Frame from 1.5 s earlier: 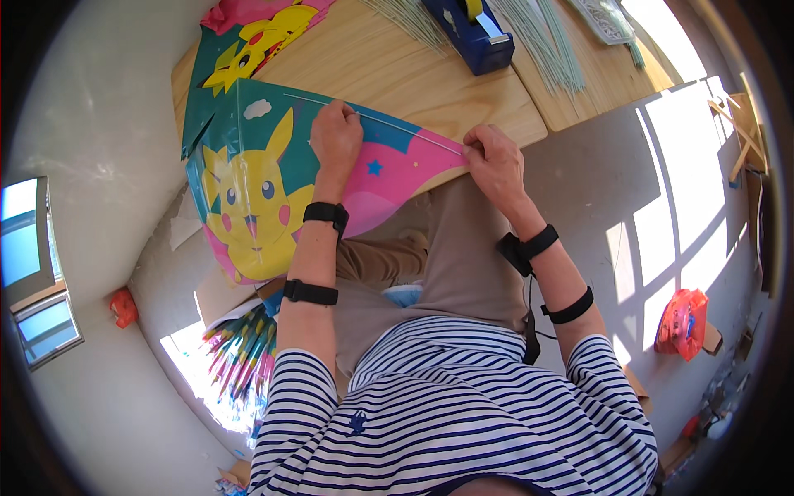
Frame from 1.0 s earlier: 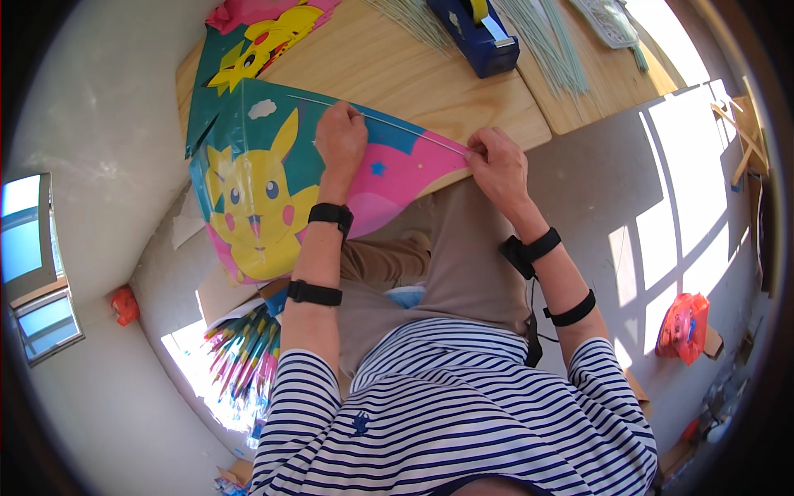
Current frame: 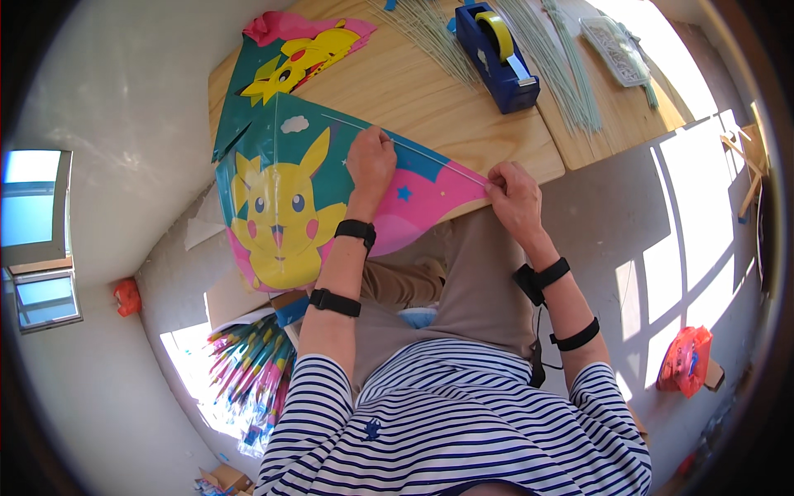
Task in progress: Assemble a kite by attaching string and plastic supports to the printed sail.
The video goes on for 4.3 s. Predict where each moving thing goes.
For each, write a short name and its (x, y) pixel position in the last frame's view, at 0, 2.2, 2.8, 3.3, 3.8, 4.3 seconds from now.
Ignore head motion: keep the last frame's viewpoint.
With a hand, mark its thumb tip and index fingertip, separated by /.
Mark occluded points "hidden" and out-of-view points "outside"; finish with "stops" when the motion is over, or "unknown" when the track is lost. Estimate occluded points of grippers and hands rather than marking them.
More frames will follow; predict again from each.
right hand: (493, 184)/(496, 179) (486, 182)/(494, 180) (487, 180)/(494, 180) (488, 183)/(494, 180) (493, 178)/(495, 177) (504, 169)/(505, 170)

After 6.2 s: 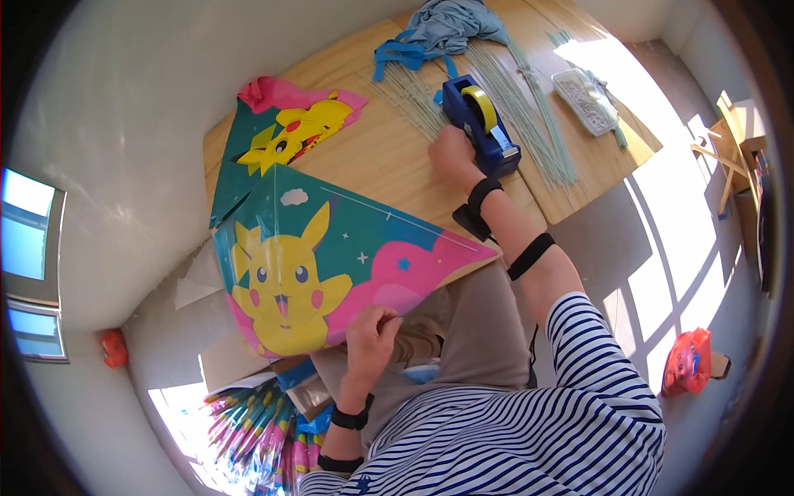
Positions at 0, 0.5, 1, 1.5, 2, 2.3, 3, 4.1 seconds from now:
thin pale support rod: hidden (462, 154) (451, 187) (418, 253) (409, 258) (401, 249) (327, 257) (406, 234)
left hand: (395, 321)/(392, 317) (399, 285)/(397, 280) (385, 215)/(392, 199) (348, 208)/(357, 203) (357, 227)/(360, 230) (385, 240)/(387, 243) (325, 256)/(329, 258) (401, 229)/(404, 231)
right hand: (437, 141)/(439, 143) (495, 208)/(498, 217) (537, 298)/(539, 305) (530, 337)/(532, 341) (523, 331)/(528, 331) (502, 325)/(508, 324) (412, 196)/(413, 186) (488, 303)/(487, 303)

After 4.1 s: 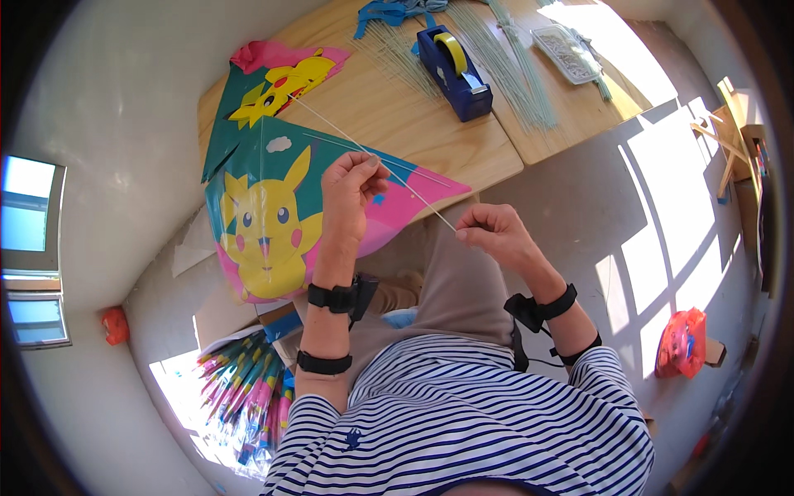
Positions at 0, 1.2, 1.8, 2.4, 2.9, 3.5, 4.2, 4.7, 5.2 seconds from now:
thin pale support rod: (376, 162) (429, 179) (505, 185) (477, 124) (482, 180) (514, 203) hidden hidden hidden
strip of clear tape: hidden (476, 90) (533, 201) (534, 207) (549, 247) (543, 254) (538, 233) (534, 234) (531, 212)
left hand: (371, 158)/(375, 161) (423, 175)/(426, 179) (499, 176)/(500, 179) (467, 113)/(468, 109) (475, 170)/(478, 168) (507, 194)/(509, 193) (377, 103)/(376, 103) (437, 106)/(434, 103) (467, 102)/(468, 105)
right hand: (460, 235)/(460, 235) (481, 85)/(485, 89) (569, 293)/(567, 297) (569, 298)/(568, 302) (568, 309)/(568, 311) (561, 313)/(562, 311) (567, 307)/(569, 304) (565, 302)/(565, 300) (562, 297)/(563, 294)

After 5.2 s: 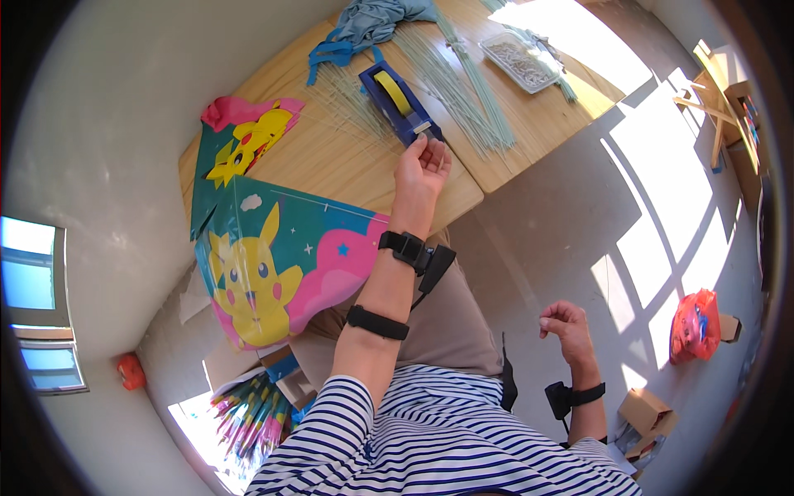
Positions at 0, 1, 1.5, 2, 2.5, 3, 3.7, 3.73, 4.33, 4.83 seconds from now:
strip of clear tape: (499, 242) (496, 240) (397, 282) (297, 304) (295, 304) (284, 278) (320, 206) (321, 206) (329, 204) (334, 205)
left hand: (420, 136)/(422, 139) (430, 142)/(421, 135) (255, 252)/(252, 246) (180, 305)/(174, 301) (193, 305)/(189, 299) (179, 272)/(178, 270) (225, 194)/(224, 189) (228, 193)/(226, 188) (248, 188)/(247, 184) (262, 187)/(260, 183)
right hand: (543, 321)/(544, 318) (545, 319)/(547, 316) (516, 306)/(519, 300) (448, 283)/(449, 281) (455, 273)/(455, 269) (421, 259)/(426, 258) (419, 222)/(430, 220) (420, 222)/(430, 220) (428, 225)/(437, 224) (431, 225)/(439, 225)

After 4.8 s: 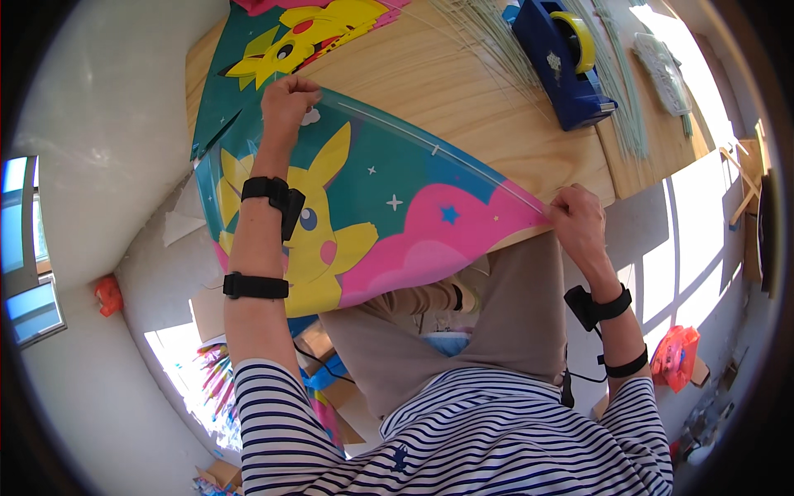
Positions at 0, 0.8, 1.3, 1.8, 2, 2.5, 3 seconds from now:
left hand: (319, 95)/(316, 90) (294, 91)/(294, 83) (299, 92)/(298, 84) (299, 94)/(297, 87) (300, 95)/(299, 87) (309, 93)/(308, 88) (318, 92)/(317, 88)

